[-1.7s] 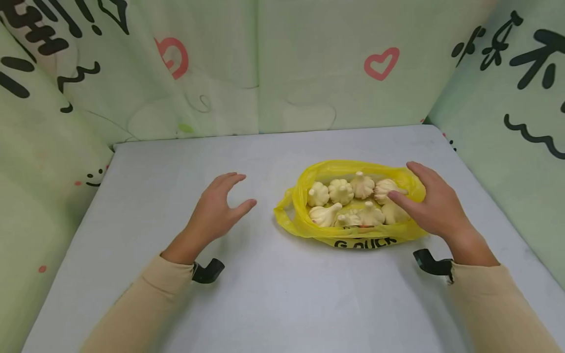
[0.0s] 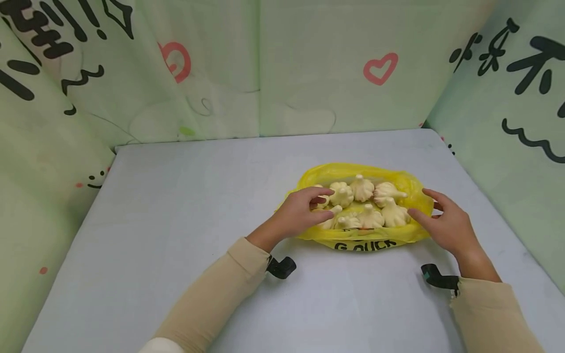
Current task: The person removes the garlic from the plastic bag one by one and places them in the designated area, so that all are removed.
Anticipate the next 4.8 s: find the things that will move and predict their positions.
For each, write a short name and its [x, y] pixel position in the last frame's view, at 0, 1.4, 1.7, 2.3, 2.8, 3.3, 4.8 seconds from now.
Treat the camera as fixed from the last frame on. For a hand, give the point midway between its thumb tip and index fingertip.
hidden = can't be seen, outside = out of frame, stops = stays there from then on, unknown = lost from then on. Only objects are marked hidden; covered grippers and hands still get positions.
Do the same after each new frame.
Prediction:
white garlic bulb: [326, 220] [326, 217] [327, 218] [326, 220] [325, 220] [325, 218] [302, 196]
left hand: [340, 203] [340, 212] [334, 211] [335, 213] [334, 213] [335, 207] [308, 183]

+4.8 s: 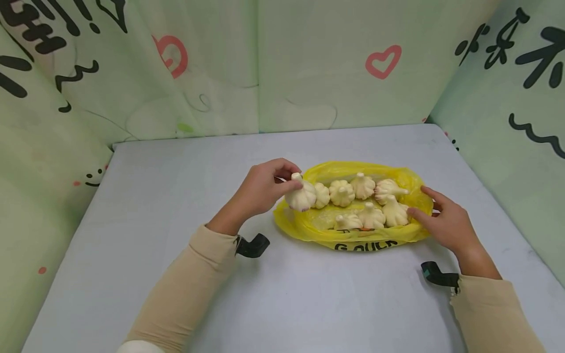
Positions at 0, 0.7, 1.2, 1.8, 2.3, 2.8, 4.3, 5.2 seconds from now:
white garlic bulb: [301, 195] [282, 186] [268, 181] [262, 176] [263, 170] stops
left hand: [308, 181] [292, 166] [278, 161] [273, 157] [274, 152] [275, 154] [272, 161] [268, 161]

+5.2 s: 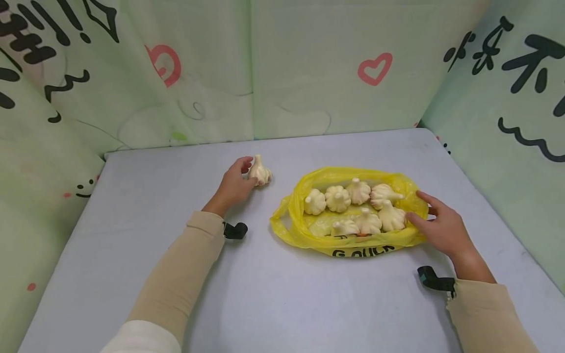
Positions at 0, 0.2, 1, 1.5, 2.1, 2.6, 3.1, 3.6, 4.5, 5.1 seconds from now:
white garlic bulb: [315, 202] [315, 202] [315, 202] [315, 202] [316, 202] [315, 202] [315, 201] [316, 202] [316, 197] [302, 193]
left hand: [263, 167] [263, 168] [299, 177] [330, 197] [326, 196] [319, 198] [317, 199] [319, 199] [316, 186] [304, 182]

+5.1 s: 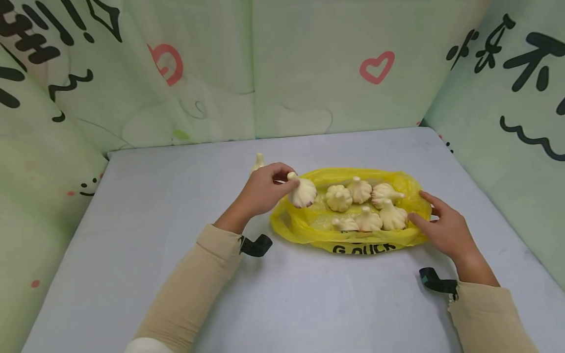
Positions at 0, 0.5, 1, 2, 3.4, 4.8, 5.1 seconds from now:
white garlic bulb: [303, 192] [280, 192] [257, 187] [238, 185] [236, 176] stops
left hand: [305, 181] [285, 180] [267, 172] [248, 169] [245, 160] [243, 171] [241, 172]

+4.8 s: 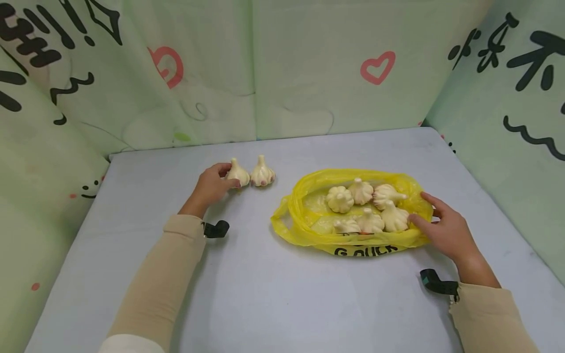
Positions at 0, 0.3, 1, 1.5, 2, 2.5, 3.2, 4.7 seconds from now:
left hand: [244, 173] [242, 174] [240, 173] [239, 172] [262, 169] [313, 194] [337, 211] [345, 224]

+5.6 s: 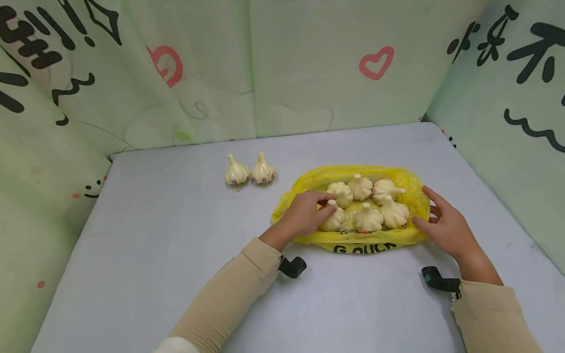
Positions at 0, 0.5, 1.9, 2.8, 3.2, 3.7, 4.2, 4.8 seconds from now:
white garlic bulb: [333, 218] [332, 217] [333, 208] [289, 187] [264, 182] [235, 177] [221, 182] [212, 185]
left hand: [343, 203] [339, 201] [339, 205] [296, 183] [273, 178] [242, 174] [227, 177] [219, 179]

